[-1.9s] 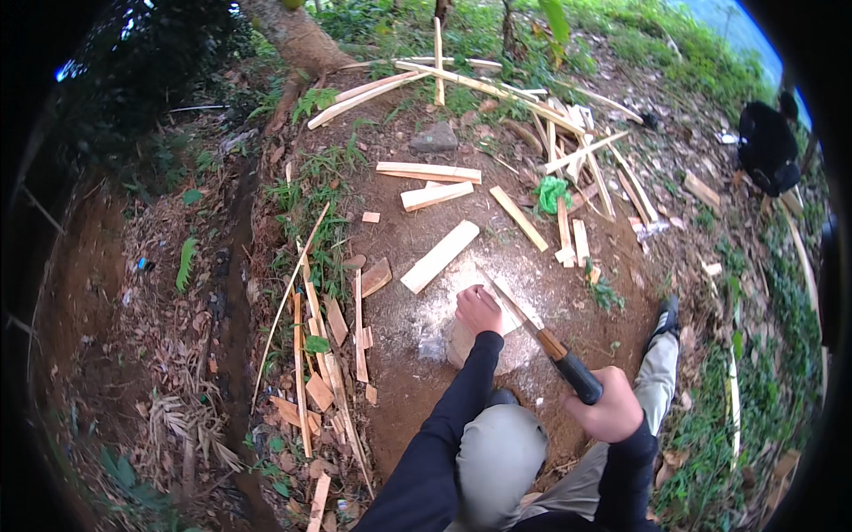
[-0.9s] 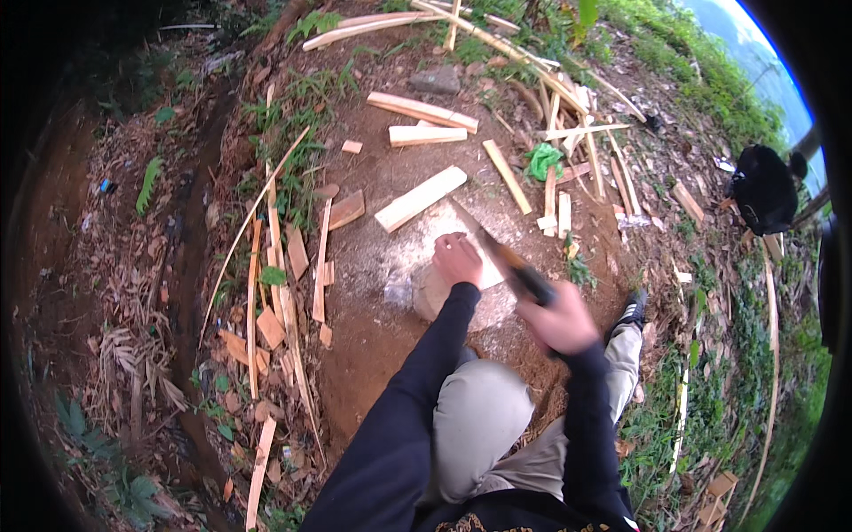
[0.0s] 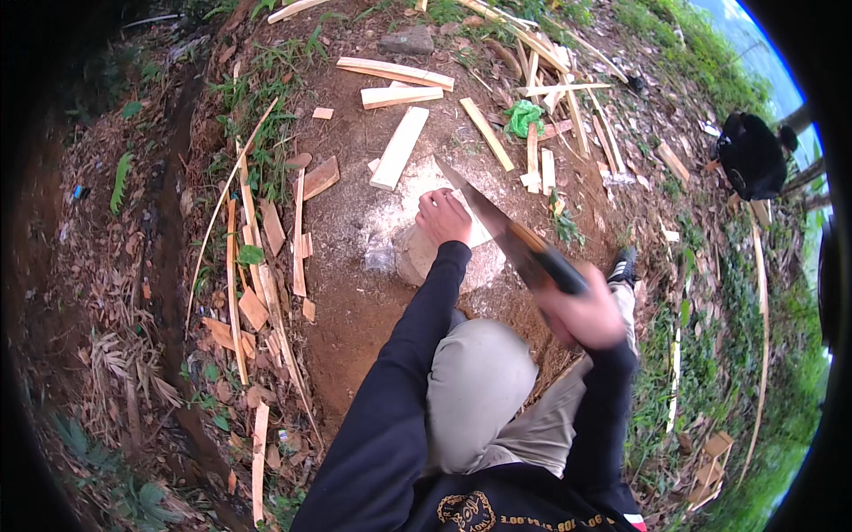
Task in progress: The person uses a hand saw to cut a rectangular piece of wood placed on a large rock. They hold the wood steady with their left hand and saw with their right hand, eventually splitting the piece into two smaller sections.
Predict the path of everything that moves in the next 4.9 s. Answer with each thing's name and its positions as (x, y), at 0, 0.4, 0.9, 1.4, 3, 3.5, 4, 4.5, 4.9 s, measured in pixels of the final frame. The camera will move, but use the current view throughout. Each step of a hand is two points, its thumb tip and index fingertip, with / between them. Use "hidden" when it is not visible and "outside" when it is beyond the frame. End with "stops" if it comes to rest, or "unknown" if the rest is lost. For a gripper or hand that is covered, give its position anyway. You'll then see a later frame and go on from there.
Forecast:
hand saw with wooden and black handle: (511, 237) (491, 211) (472, 199) (516, 238) (490, 197) (502, 220) (539, 223) (547, 256) (539, 246)
short rectangular wood block: (466, 219) (472, 220) (465, 224) (471, 219) (479, 219) (477, 231) (472, 224) (462, 230) (450, 212)
left hand: (451, 195)/(447, 193) (452, 195)/(448, 193) (443, 196)/(438, 194) (451, 195)/(447, 193) (464, 194)/(458, 188) (480, 207)/(465, 204) (466, 240)/(468, 225) (458, 261)/(462, 249) (456, 222)/(445, 202)
right hand: (541, 293)/(546, 298) (516, 255)/(516, 258) (494, 240)/(503, 248) (548, 287)/(542, 286) (509, 225)/(516, 234) (519, 303)/(528, 311) (547, 349)/(561, 362) (549, 356)/(562, 363) (545, 358)/(560, 368)

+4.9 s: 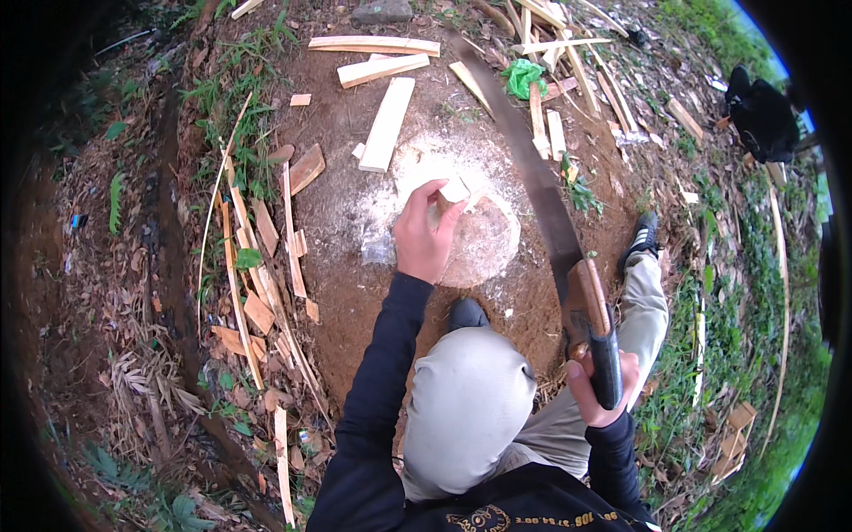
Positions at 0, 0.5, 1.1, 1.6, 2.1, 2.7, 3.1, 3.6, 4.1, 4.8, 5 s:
hand saw with wooden and black handle: (559, 233) (535, 244) (574, 245) (596, 245) (601, 254) (592, 257) (596, 255) (591, 253) (601, 258) (588, 247) (593, 256)
short rectangular wood block: (449, 194) (467, 197) (462, 189) (433, 125) (430, 166) (407, 149) (417, 145) (415, 171) (454, 192) (446, 201) (431, 174)
left hand: (457, 206)/(441, 184) (453, 181)/(439, 166) (485, 211)/(458, 168) (416, 112)/(405, 116) (440, 172)/(425, 158) (372, 126)/(378, 133) (374, 128)/(395, 132) (434, 157)/(469, 161) (488, 182)/(511, 172) (461, 172)/(491, 183) (410, 162)/(404, 160)
right hand: (570, 370)/(586, 381) (558, 373)/(574, 384) (577, 371)/(592, 384) (587, 364)/(600, 376) (587, 371)/(598, 385) (584, 371)/(593, 385) (584, 373)/(596, 386) (584, 368)/(594, 378) (592, 362)/(599, 373) (589, 355)/(598, 364) (589, 357)/(599, 364)

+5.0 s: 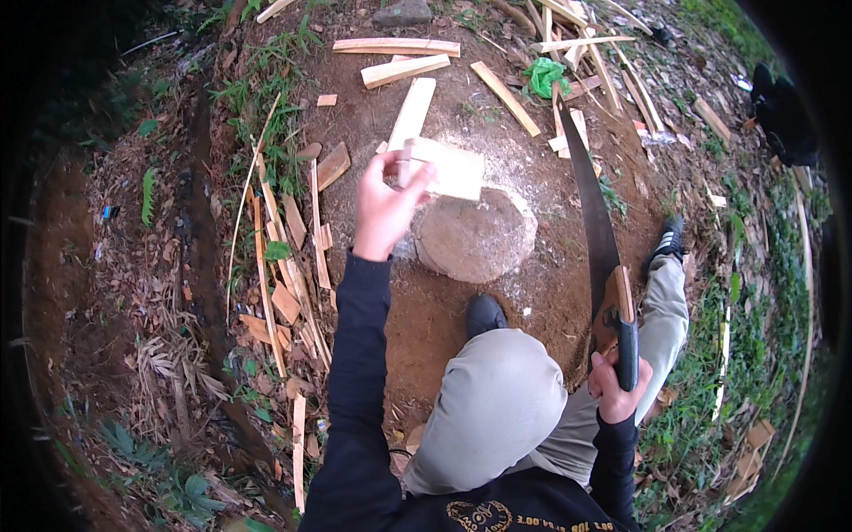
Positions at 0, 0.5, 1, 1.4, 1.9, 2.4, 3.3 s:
hand saw with wooden and black handle: (604, 253) (617, 263) (623, 269) (617, 272) (624, 284) (637, 267) (593, 234)
short rectangular wood block: (442, 169) (438, 192) (416, 168) (436, 166) (492, 200) (353, 213) (421, 227)
left hand: (420, 157)/(417, 156) (403, 183)/(411, 185) (388, 178)/(398, 184) (408, 178)/(411, 182) (469, 195)/(459, 193) (337, 221)/(322, 220) (443, 263)/(377, 199)
right hand: (597, 356)/(607, 365) (609, 363)/(617, 375) (615, 362)/(621, 376) (613, 361)/(619, 375) (620, 370)/(624, 387) (623, 361)/(628, 374) (609, 343)/(621, 353)

